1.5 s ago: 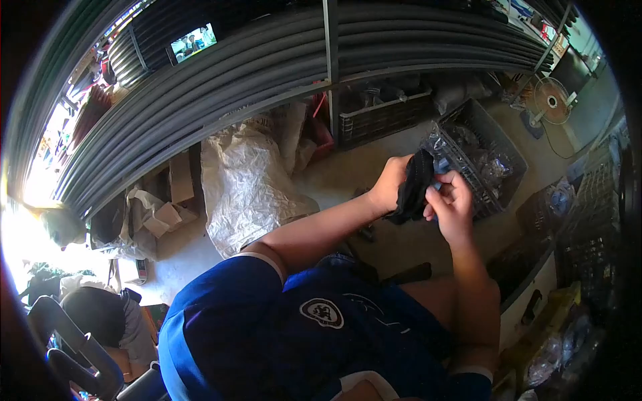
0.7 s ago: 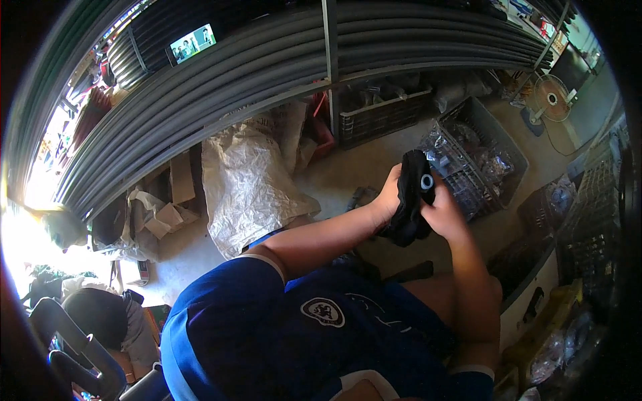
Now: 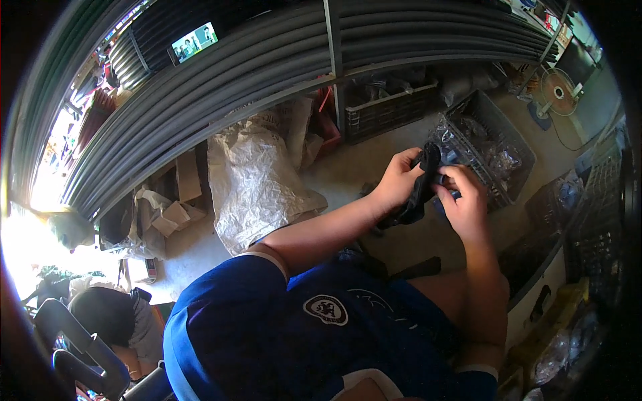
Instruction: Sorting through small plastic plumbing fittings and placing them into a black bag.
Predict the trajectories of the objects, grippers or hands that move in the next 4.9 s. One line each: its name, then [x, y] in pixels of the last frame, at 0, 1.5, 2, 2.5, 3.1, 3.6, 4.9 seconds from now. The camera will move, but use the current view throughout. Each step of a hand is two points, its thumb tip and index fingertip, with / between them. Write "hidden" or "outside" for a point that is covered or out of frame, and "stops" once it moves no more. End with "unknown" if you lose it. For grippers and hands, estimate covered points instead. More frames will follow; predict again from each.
black cloth: [419, 186] [367, 196] [352, 167] [350, 168] [398, 186] [399, 176] [419, 169]
gray plastic pipe fitting: [440, 179] [492, 189] hidden hidden hidden hidden hidden
gray plastic pipe fitting: hidden [383, 189] [383, 189] [397, 212] [429, 176] [423, 191] [431, 175]
left hand: [433, 165]/[435, 165] [366, 175]/[375, 176] [337, 152]/[352, 147] [340, 158]/[352, 154] [398, 159]/[404, 155] [402, 159]/[399, 167] [423, 150]/[418, 155]
right hand: [437, 188]/[442, 171] [492, 191]/[497, 185] [403, 206]/[400, 199] [390, 214]/[392, 199] [413, 187]/[419, 170] [416, 177]/[413, 187] [430, 176]/[432, 174]

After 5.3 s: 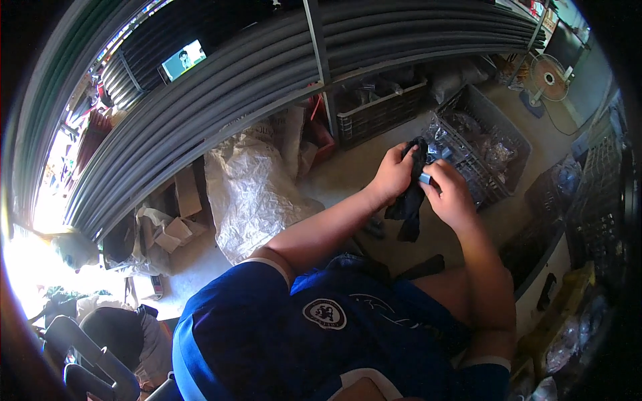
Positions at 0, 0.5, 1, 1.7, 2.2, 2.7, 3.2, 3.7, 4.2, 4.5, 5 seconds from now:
black cloth: [411, 188] [415, 160] [414, 174] [408, 156] [410, 171] [405, 179] [405, 174] [392, 186] [367, 215] stops
gray plastic pipe fitting: [425, 178] [432, 172] [431, 176] [462, 149] [447, 180] [430, 174] [428, 177] [456, 164] [484, 187] hidden hidden
left hand: [415, 146]/[421, 154] [416, 143]/[408, 153] [420, 154]/[417, 157] [383, 126]/[416, 124] [425, 176]/[429, 156] [420, 166]/[419, 160] [421, 167]/[418, 163] [401, 191]/[400, 180] [374, 212]/[375, 202] [378, 215]/[384, 210] [378, 215]/[384, 210]
right hand: [423, 183]/[429, 172] [429, 175]/[433, 168] [426, 179]/[429, 173] [458, 160]/[458, 136] [430, 185]/[441, 168] [431, 182]/[432, 165] [427, 175]/[429, 182] [460, 167]/[462, 166] [485, 190]/[486, 185] [470, 198]/[476, 194] [460, 188]/[452, 181]

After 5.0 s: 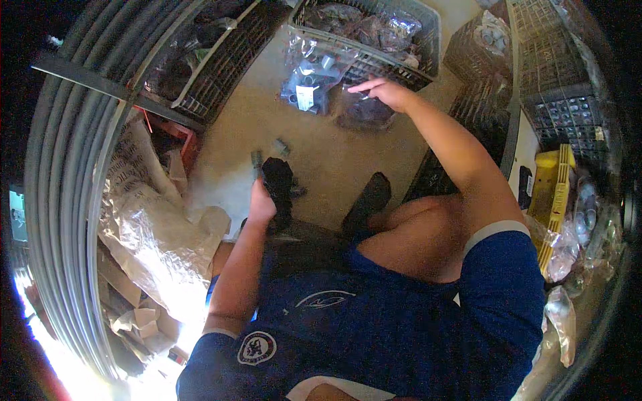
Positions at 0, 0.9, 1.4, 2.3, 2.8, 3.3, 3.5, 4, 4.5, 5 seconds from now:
black cloth: [278, 188] [278, 188] [276, 190] [262, 181] [232, 177] [228, 176] [246, 168] [264, 172] [283, 174] [284, 167]
gray plastic pipe fitting: hidden hidden [297, 191] [297, 191] [285, 183] [288, 149] [265, 146] [267, 225] [293, 210] [289, 225]
clear plastic bag of fittings: [367, 108] [369, 107] [376, 105] [379, 96] stops
left hand: [285, 181]/[288, 170] [284, 186]/[282, 170] [271, 178]/[281, 169] [274, 171]/[272, 163] [254, 165]/[241, 164] [252, 161]/[238, 159] [274, 154]/[259, 147] [283, 156]/[274, 141] [297, 159]/[287, 152] [295, 138]/[287, 131]
right hand: [366, 95]/[351, 91] [352, 96]/[352, 91] [362, 102]/[363, 96] [322, 123]/[324, 115] [290, 193]/[286, 181] [299, 149]/[292, 133] [287, 143]/[269, 113] [298, 186]/[281, 159] [304, 155]/[310, 148] [312, 171]/[302, 164]

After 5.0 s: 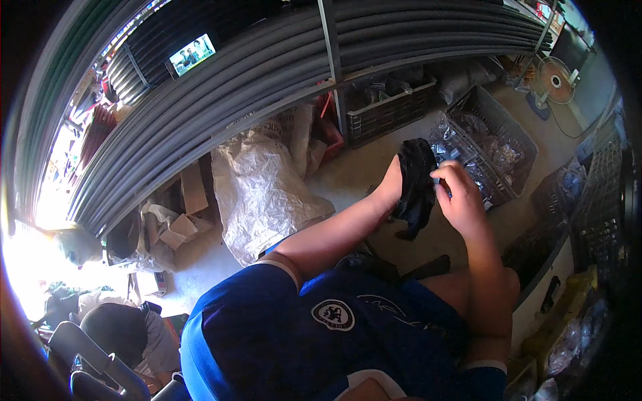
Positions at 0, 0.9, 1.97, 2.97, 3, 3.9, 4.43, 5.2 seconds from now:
black cloth: [415, 184] [411, 182] [413, 180] [412, 181] [411, 183] [404, 177] stops
left hand: [432, 170]/[429, 165] [424, 162]/[421, 162] [428, 167]/[423, 165] [427, 172]/[421, 167] [426, 172]/[420, 166] [423, 183]/[424, 160] [423, 175]/[423, 161] [426, 190]/[422, 180]
right hand: [438, 185]/[439, 175] [429, 182]/[433, 167] [430, 178]/[435, 169] [426, 179]/[434, 185] [424, 181]/[435, 183] [433, 173]/[446, 165] [432, 187]/[434, 173] [422, 189]/[425, 182]

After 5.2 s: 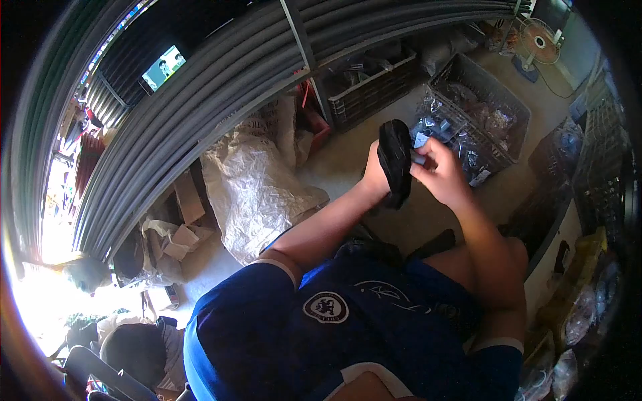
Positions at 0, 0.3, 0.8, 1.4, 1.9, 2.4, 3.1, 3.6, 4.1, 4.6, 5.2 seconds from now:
black cloth: [394, 160] [393, 159] [387, 190] [385, 198] [370, 179] [371, 157] [396, 126] [399, 148] [382, 148] [404, 144] [413, 144]
gray plastic pipe fitting: [418, 156] [416, 154] [498, 133] hidden hidden hidden hidden hidden hidden hidden hidden
gray plastic pipe fitting: hidden hidden hidden hidden hidden [402, 190] [435, 136] [421, 153] [418, 156] [424, 153] [432, 150]
left hand: [416, 166]/[411, 157] [409, 162]/[410, 145] [379, 191]/[381, 184] [375, 199]/[372, 189] [368, 184]/[369, 171] [370, 179]/[368, 158] [402, 125]/[383, 93] [391, 119]/[402, 123] [382, 121]/[389, 112] [398, 131]/[398, 134] [406, 111]/[419, 129]
right hand: [412, 166]/[414, 158] [410, 161]/[413, 153] [497, 135]/[497, 125] [477, 150]/[481, 145] [390, 213]/[390, 203] [396, 192]/[398, 182] [439, 149]/[444, 124] [416, 168]/[421, 149] [409, 162]/[418, 153] [416, 156]/[414, 163] [435, 162]/[431, 150]

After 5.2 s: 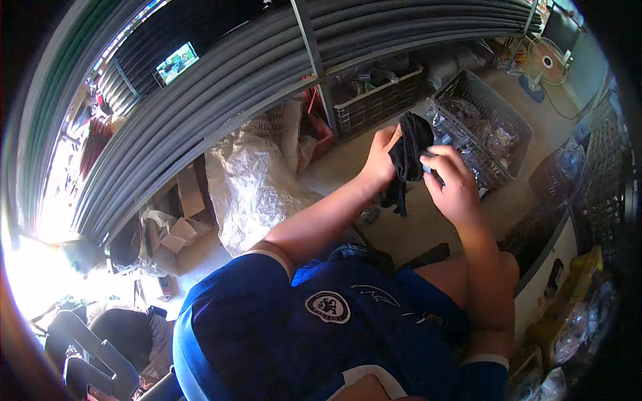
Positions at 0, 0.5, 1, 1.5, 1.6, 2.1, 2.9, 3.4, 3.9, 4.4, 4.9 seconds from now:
black cloth: [410, 154] [415, 160] [412, 162] [410, 161] [422, 166] [417, 168] [417, 161] [423, 158] [346, 177] [345, 165] [358, 164]
gray plastic pipe fitting: [428, 160] [432, 175] [436, 161] [439, 154] [440, 155] [445, 163] [442, 142] [475, 158] [492, 166] hidden hidden
left hand: [405, 121]/[418, 140] [408, 133]/[411, 146] [415, 120]/[427, 138] [422, 139]/[431, 134] [416, 130]/[430, 136] [419, 132]/[427, 140] [421, 137]/[416, 147] [423, 143]/[418, 140] [344, 158]/[350, 150] [340, 158]/[344, 153] [355, 153]/[350, 152]
right hand: [430, 172]/[427, 160] [428, 163]/[428, 165] [436, 170]/[437, 156] [428, 154]/[438, 136] [426, 161]/[433, 142] [432, 163]/[436, 141] [426, 168]/[427, 162] [438, 159]/[431, 158] [493, 165]/[497, 160] [417, 191]/[409, 182] [401, 179]/[401, 165]

